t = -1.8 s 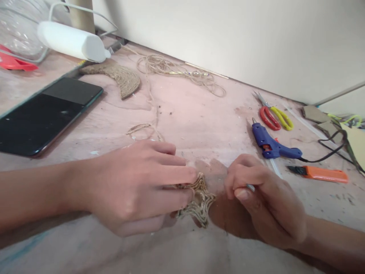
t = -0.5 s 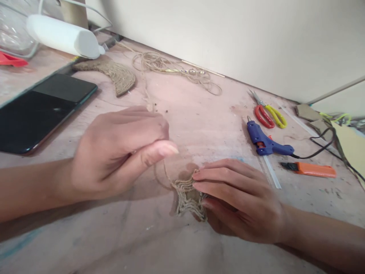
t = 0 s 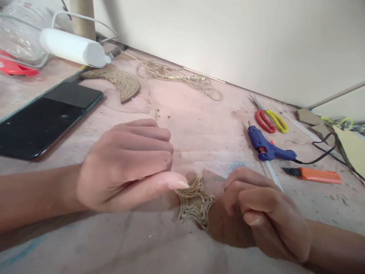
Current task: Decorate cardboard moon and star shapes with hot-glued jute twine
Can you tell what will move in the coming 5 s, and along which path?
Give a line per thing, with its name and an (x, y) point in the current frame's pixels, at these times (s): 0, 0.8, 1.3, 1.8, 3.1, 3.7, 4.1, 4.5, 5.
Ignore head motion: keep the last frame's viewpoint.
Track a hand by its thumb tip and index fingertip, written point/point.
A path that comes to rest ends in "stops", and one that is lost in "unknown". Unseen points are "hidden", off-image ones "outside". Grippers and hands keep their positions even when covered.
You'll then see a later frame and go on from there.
twine-covered cardboard star: (195, 202) (192, 206) (194, 202) (194, 201) (192, 203) (194, 211) stops
blue hot glue gun: (265, 148) (264, 147) (268, 165) (281, 210) (258, 224) (257, 222) (260, 221) (259, 221) (260, 224)
long jute twine: (154, 110) (144, 134) stops
left hand: (186, 188)/(164, 192) (173, 208)/(189, 201) (176, 195)/(187, 194) (176, 188)/(187, 191) (186, 201)/(185, 196) (191, 222)/(187, 201) (189, 219)/(196, 199) (184, 216)/(192, 202) (185, 213)/(196, 199)
right hand: (233, 205)/(242, 221) (277, 154)/(264, 144) unknown

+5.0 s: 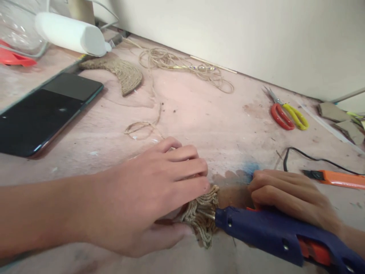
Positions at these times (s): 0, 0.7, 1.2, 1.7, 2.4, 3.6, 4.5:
blue hot glue gun: (279, 236) (285, 237) (291, 240) (290, 190) (290, 144) stops
left hand: (191, 216)/(204, 201) (190, 212)/(193, 206) (187, 207)/(193, 204) (181, 204)/(202, 206) (184, 220)/(202, 207) (190, 218)/(190, 214) unknown
right hand: (254, 205)/(254, 213) (256, 205)/(263, 217) (260, 203)/(273, 219) unknown

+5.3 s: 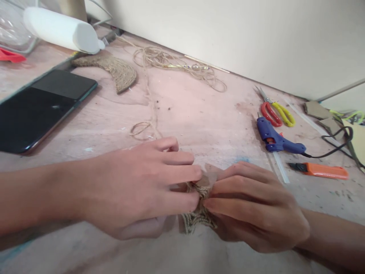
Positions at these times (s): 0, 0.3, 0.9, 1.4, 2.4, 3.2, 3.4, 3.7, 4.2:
twine-covered cardboard star: (197, 209) (197, 210) (200, 209) (193, 200) (196, 206) (197, 201) (195, 202) (191, 202) (192, 202)
left hand: (178, 211)/(183, 209) (181, 205)/(184, 204) (184, 206)/(187, 205) (192, 200)/(193, 194) (181, 210)/(170, 211) (175, 210)/(171, 213) (174, 199)/(177, 207) (185, 207)/(185, 194) (188, 206)/(188, 193)
right hand: (216, 203)/(203, 207) (216, 199)/(201, 201) (226, 195)/(223, 208) (204, 199)/(199, 190) (206, 201)/(196, 196) (221, 194)/(207, 181) (228, 188)/(230, 198) (213, 200)/(211, 203) (216, 207)/(205, 208)

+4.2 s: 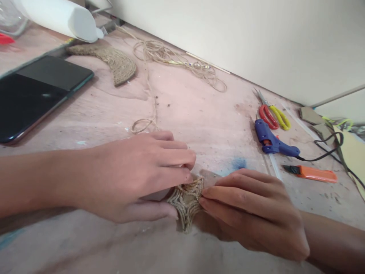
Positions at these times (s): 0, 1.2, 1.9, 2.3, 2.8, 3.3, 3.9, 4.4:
left hand: (184, 205)/(184, 192) (185, 205)/(178, 192) (186, 206)/(179, 196) (187, 202)/(178, 196) (185, 205)/(176, 196) (184, 203)/(179, 194) (186, 205)/(180, 196) (187, 203)/(181, 191)
right hand: (212, 206)/(201, 207) (213, 202)/(198, 204) (213, 203)/(196, 204) (213, 204)/(196, 203) (220, 210)/(200, 204) (234, 175)/(238, 203) (216, 214)/(205, 219) unknown

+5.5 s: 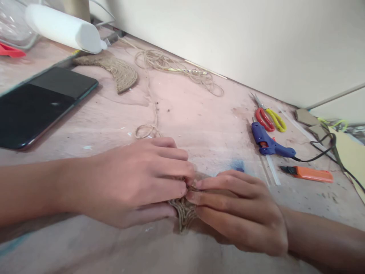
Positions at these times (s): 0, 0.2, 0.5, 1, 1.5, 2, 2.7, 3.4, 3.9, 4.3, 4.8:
blue hot glue gun: (267, 143) (267, 143) (267, 143) (267, 143) (267, 143) (267, 143) (283, 221) (259, 222) (256, 222) (257, 223) (259, 224)
left hand: (189, 201)/(177, 203) (188, 201)/(173, 205) (183, 203)/(168, 208) (184, 202)/(178, 207) (182, 201)/(168, 209) (172, 204)/(188, 195) (172, 198)/(182, 186) (170, 196)/(178, 187) (169, 198)/(175, 188) (171, 196)/(177, 189) (171, 192)/(178, 186)
right hand: (206, 222)/(193, 218) (214, 228)/(193, 221) (227, 191)/(223, 199) (214, 208)/(206, 212) (227, 185)/(227, 188) (268, 133)/(269, 131) (274, 205)/(254, 202) (243, 197)/(240, 203) (236, 213)/(240, 203) (244, 200)/(239, 205) (237, 193)/(242, 205)

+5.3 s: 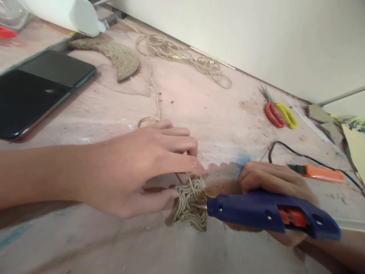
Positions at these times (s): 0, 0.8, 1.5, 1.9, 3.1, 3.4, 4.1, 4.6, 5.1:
twine-covered cardboard star: (192, 204) (193, 212) stops
blue hot glue gun: (268, 213) (272, 215) (278, 225) (283, 229) (279, 223) (279, 223) (279, 230) (280, 237) (280, 230)
long jute twine: (151, 122) (162, 123) stops
left hand: (186, 204)/(199, 178) (170, 201)/(183, 201) (170, 201)/(177, 200) (173, 199)/(181, 199) (171, 198)/(181, 200) (172, 199)/(184, 201) (170, 200)/(181, 201) (168, 199)/(187, 199) (170, 198)/(188, 200)
right hand: (243, 203)/(253, 203) (243, 201)/(253, 203) (250, 195)/(258, 205) (259, 190)/(268, 210) (264, 192)/(266, 205) (265, 193)/(267, 208) (260, 194)/(265, 209) (256, 199)/(270, 216) (257, 193)/(269, 212)

